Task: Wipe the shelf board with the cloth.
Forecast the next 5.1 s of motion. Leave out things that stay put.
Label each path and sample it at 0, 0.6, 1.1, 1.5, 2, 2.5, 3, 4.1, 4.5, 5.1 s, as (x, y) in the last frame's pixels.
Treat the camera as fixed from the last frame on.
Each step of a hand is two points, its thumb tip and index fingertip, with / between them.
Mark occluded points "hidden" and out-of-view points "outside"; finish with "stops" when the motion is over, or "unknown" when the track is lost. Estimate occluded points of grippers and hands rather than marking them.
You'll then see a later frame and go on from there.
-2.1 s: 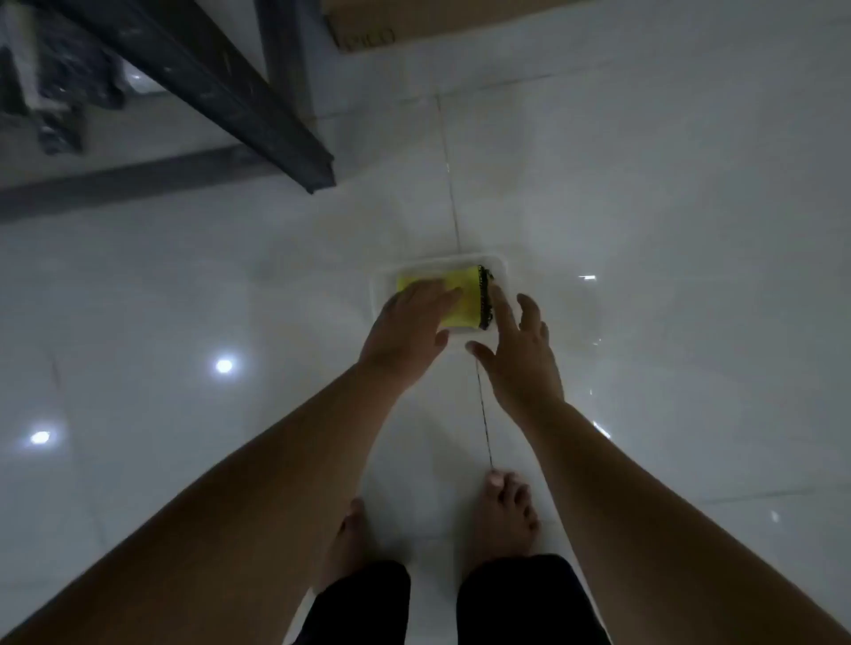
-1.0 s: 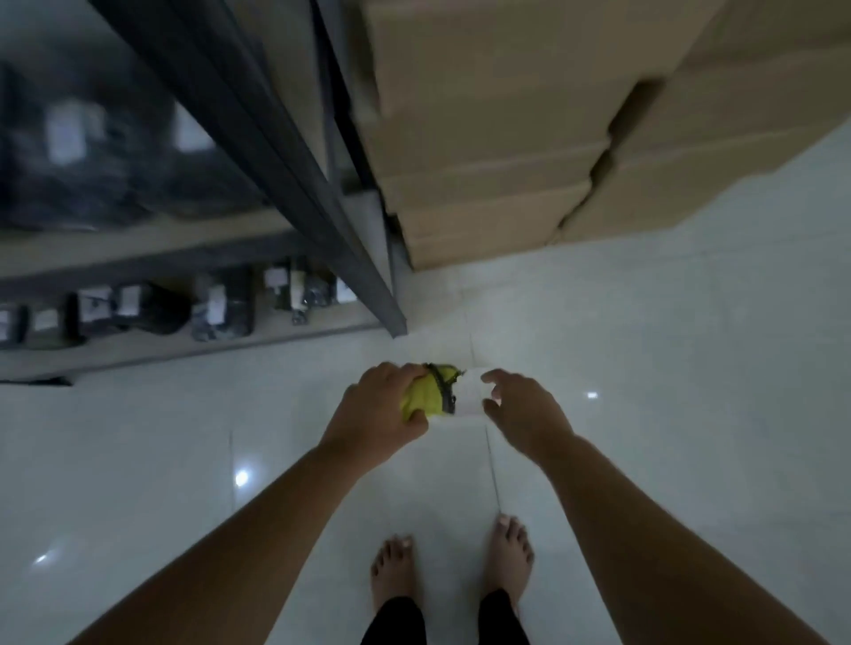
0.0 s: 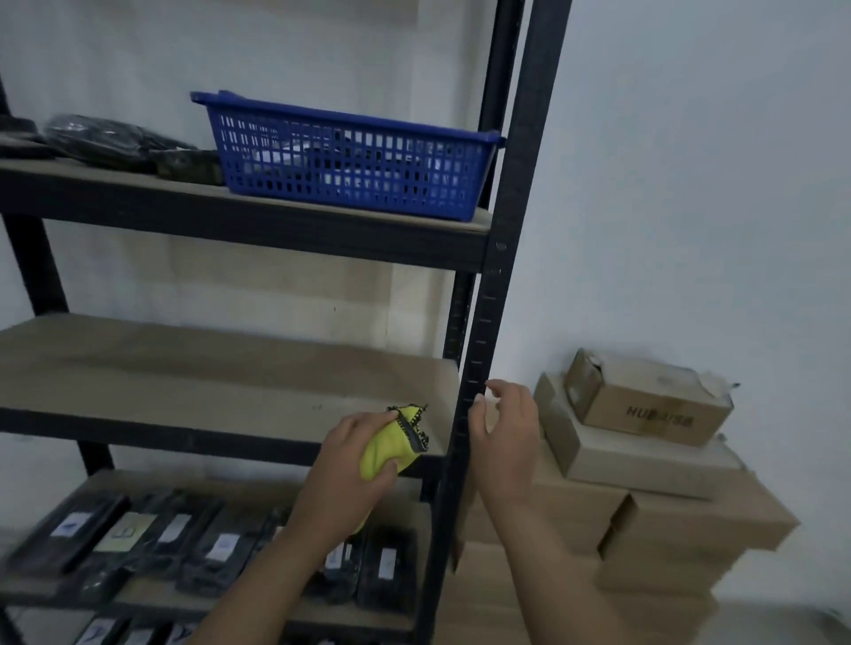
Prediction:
yellow cloth with dark trim: (392, 446) (422, 415) (432, 441) (438, 430) (440, 430) (437, 430) (396, 394) (391, 392) (380, 386) (429, 375)
left hand: (395, 459)/(397, 411) (424, 423)/(425, 382) (433, 452)/(452, 419) (431, 423)/(453, 410) (444, 424)/(462, 415) (447, 426)/(463, 414) (399, 391)/(408, 380) (375, 394)/(389, 379) (321, 403)/(343, 396) (297, 393)/(313, 381)
right hand: (480, 394)/(485, 384) (456, 378)/(484, 351) (455, 379)/(483, 359) (456, 380)/(482, 358) (458, 380)/(486, 359) (454, 377)/(478, 353) (452, 376)/(479, 353) (453, 392)/(484, 379) (374, 376)/(403, 374) (422, 379)/(431, 373)

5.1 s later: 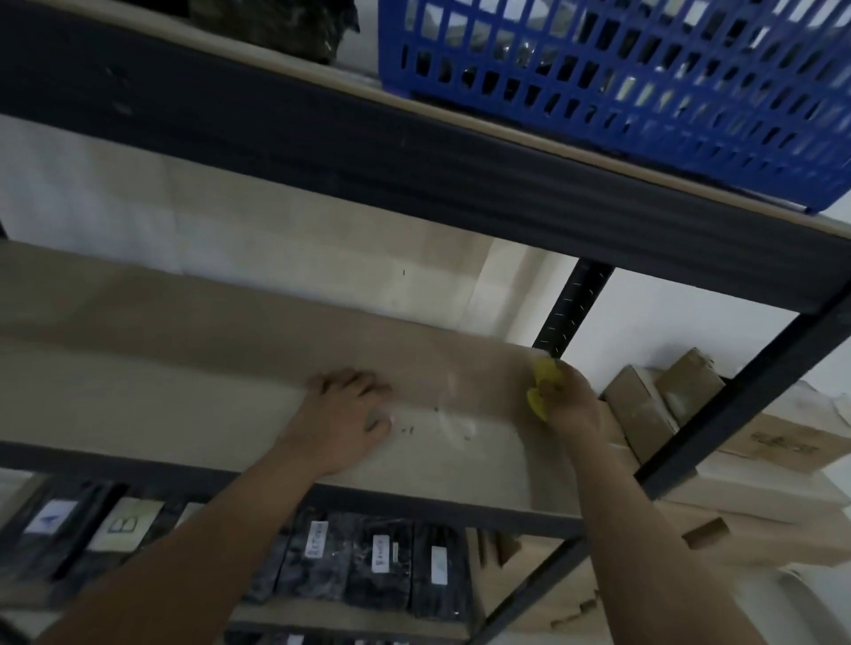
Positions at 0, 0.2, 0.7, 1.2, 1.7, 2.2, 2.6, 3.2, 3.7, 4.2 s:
yellow cloth with dark trim: (544, 386) (524, 373) (521, 366) (497, 349) (455, 357) (516, 358) (465, 409) (450, 448) (491, 454) (503, 395)
left hand: (389, 418)/(393, 384) (390, 417)/(392, 383) (387, 414)/(389, 384) (384, 412)/(387, 384) (385, 410)/(386, 383) (385, 410)/(383, 382) (384, 410)/(383, 384) (380, 406)/(383, 376) (358, 412)/(365, 384) (356, 409)/(359, 381)
right hand: (536, 392)/(542, 381) (499, 370)/(526, 362) (516, 370)/(514, 367) (490, 361)/(484, 331) (447, 360)/(442, 339) (508, 354)/(516, 343) (464, 407)/(445, 389) (452, 453)/(435, 423) (486, 459)/(499, 438) (500, 387)/(511, 368)

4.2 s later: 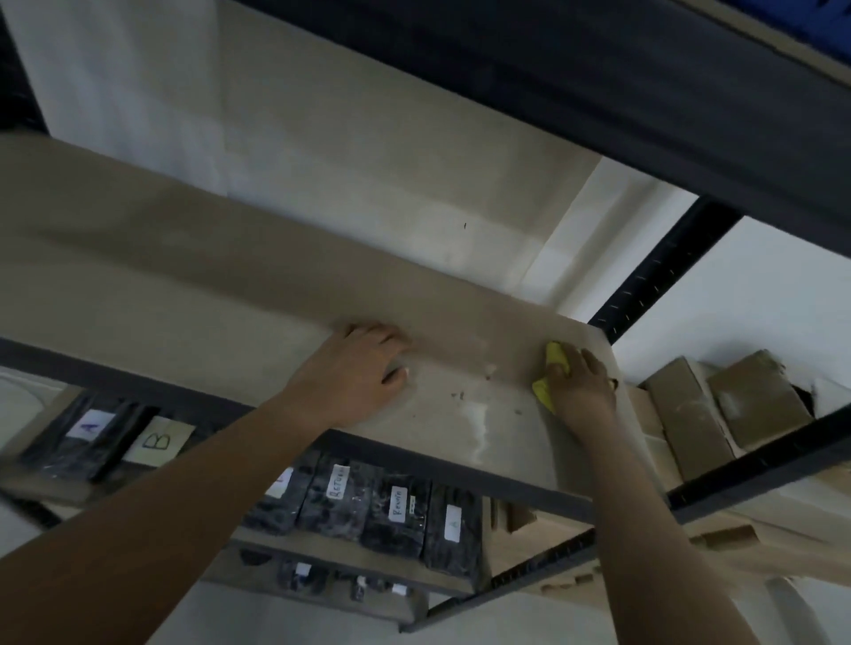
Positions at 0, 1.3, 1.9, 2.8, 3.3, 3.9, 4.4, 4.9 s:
yellow cloth with dark trim: (556, 372) (519, 487) (448, 439) (469, 400) (514, 355) (454, 310) (411, 308) (348, 314)
left hand: (406, 366)/(410, 337) (398, 368)/(406, 350) (401, 367)/(411, 347) (400, 365)/(409, 345) (343, 358)/(349, 324) (338, 353)/(342, 327) (313, 348)/(322, 319) (260, 346)/(270, 321)
right hand: (556, 364)/(568, 345) (514, 461)/(479, 438) (441, 452)/(429, 414) (455, 398)/(463, 370) (510, 339)/(524, 323) (451, 295)/(452, 280) (410, 297)/(405, 276) (343, 307)/(329, 281)

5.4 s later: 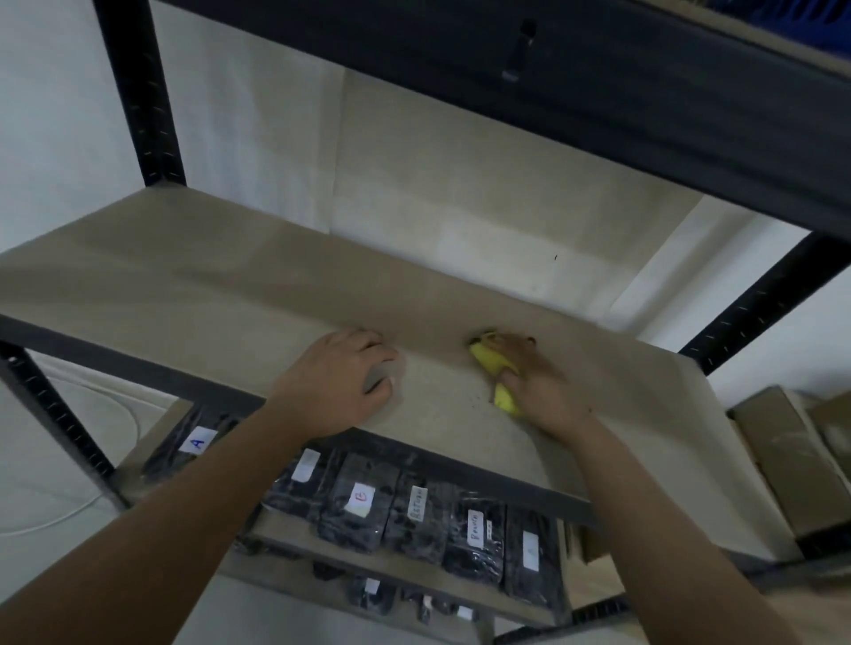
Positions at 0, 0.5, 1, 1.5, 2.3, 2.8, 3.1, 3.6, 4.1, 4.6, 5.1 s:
yellow cloth with dark trim: (497, 370) (514, 374) (529, 392) (556, 403) (504, 314) (455, 343) (502, 327) (455, 416) (533, 403) (606, 438) (472, 397)
left hand: (392, 377)/(391, 353) (391, 378)/(395, 350) (391, 377)/(395, 351) (379, 382)/(398, 347) (378, 381)/(394, 346) (379, 384)/(393, 349) (378, 382)/(395, 346) (378, 382)/(394, 347) (378, 380)/(393, 346) (370, 387)/(386, 355) (368, 390)/(387, 358)
right hand: (493, 369)/(482, 341) (511, 365)/(506, 336) (530, 386)/(530, 355) (558, 384)/(564, 364) (497, 305)/(499, 294) (445, 327)/(434, 323) (493, 306)/(478, 304) (446, 392)/(429, 399) (531, 392)/(531, 372) (612, 408)/(610, 403) (471, 374)/(470, 364)

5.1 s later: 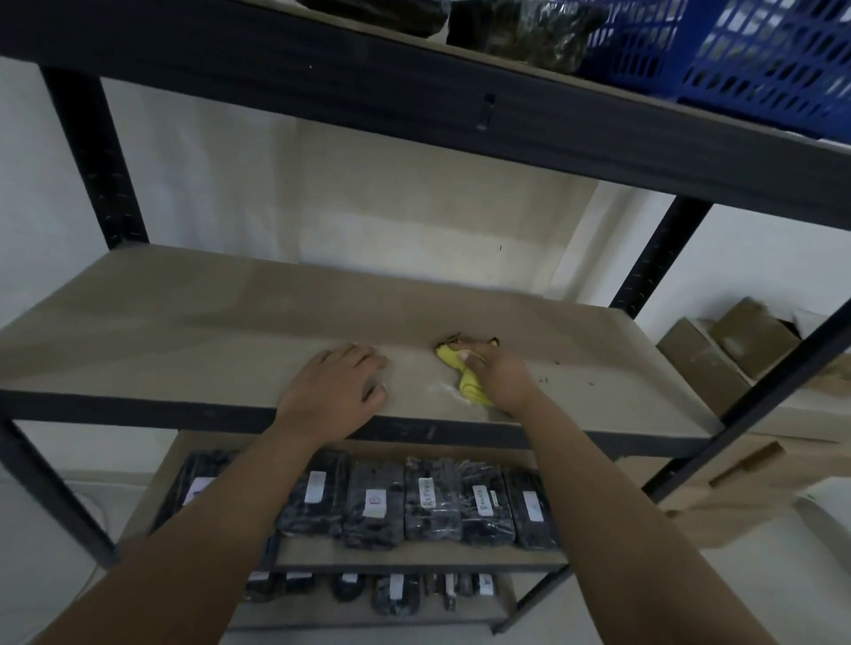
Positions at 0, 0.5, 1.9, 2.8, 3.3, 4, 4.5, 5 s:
yellow cloth with dark trim: (465, 371) (505, 389) (491, 317) (496, 306) (376, 296) (439, 324) (364, 378) (403, 301)
left hand: (384, 381)/(390, 354) (384, 379)/(387, 351) (374, 371)/(383, 349) (368, 371)/(376, 345) (324, 364)/(333, 345) (306, 359)/(325, 336) (301, 362)/(323, 338) (282, 364)/(305, 336)
right hand: (461, 351)/(456, 345) (505, 353)/(483, 357) (476, 304)/(507, 298) (491, 300)/(502, 290) (380, 281)/(367, 285) (426, 317)/(434, 303) (377, 346)/(365, 365) (400, 279)/(398, 278)

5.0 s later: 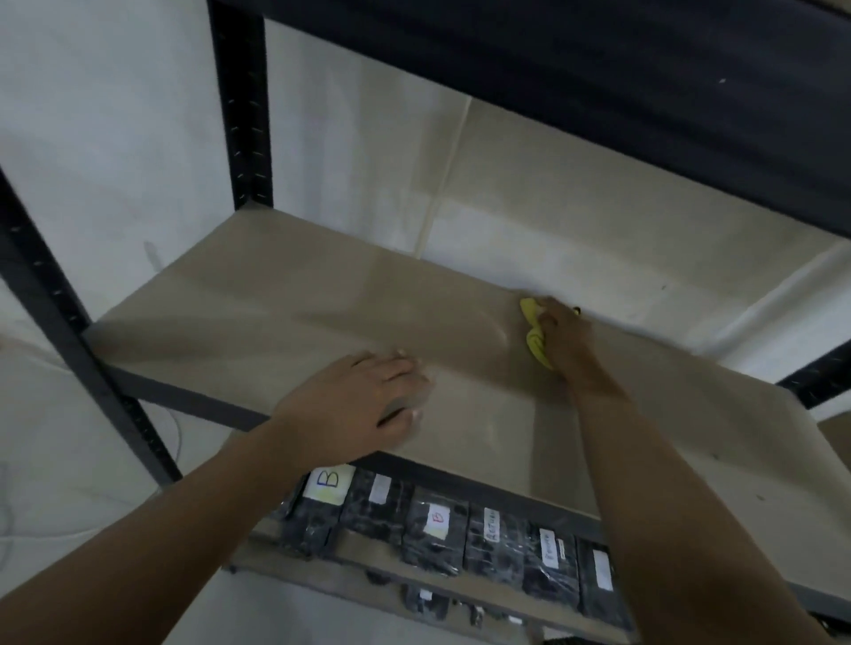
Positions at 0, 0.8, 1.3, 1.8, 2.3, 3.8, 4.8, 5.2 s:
yellow cloth with dark trim: (537, 332) (523, 395) (494, 359) (618, 418) (475, 435) (458, 420) (439, 356) (469, 305)
left hand: (416, 407)/(436, 367) (410, 412)/(429, 374) (408, 412)/(423, 377) (367, 425)/(370, 392) (358, 426)/(361, 398) (347, 380)/(361, 337) (349, 383)/(367, 337) (305, 372)/(330, 329)
right hand: (542, 309)/(535, 303) (507, 364)/(486, 364) (486, 335)/(470, 331) (631, 381)/(608, 376) (483, 408)/(479, 394) (430, 425)/(468, 375) (434, 332)/(420, 331) (464, 288)/(460, 289)

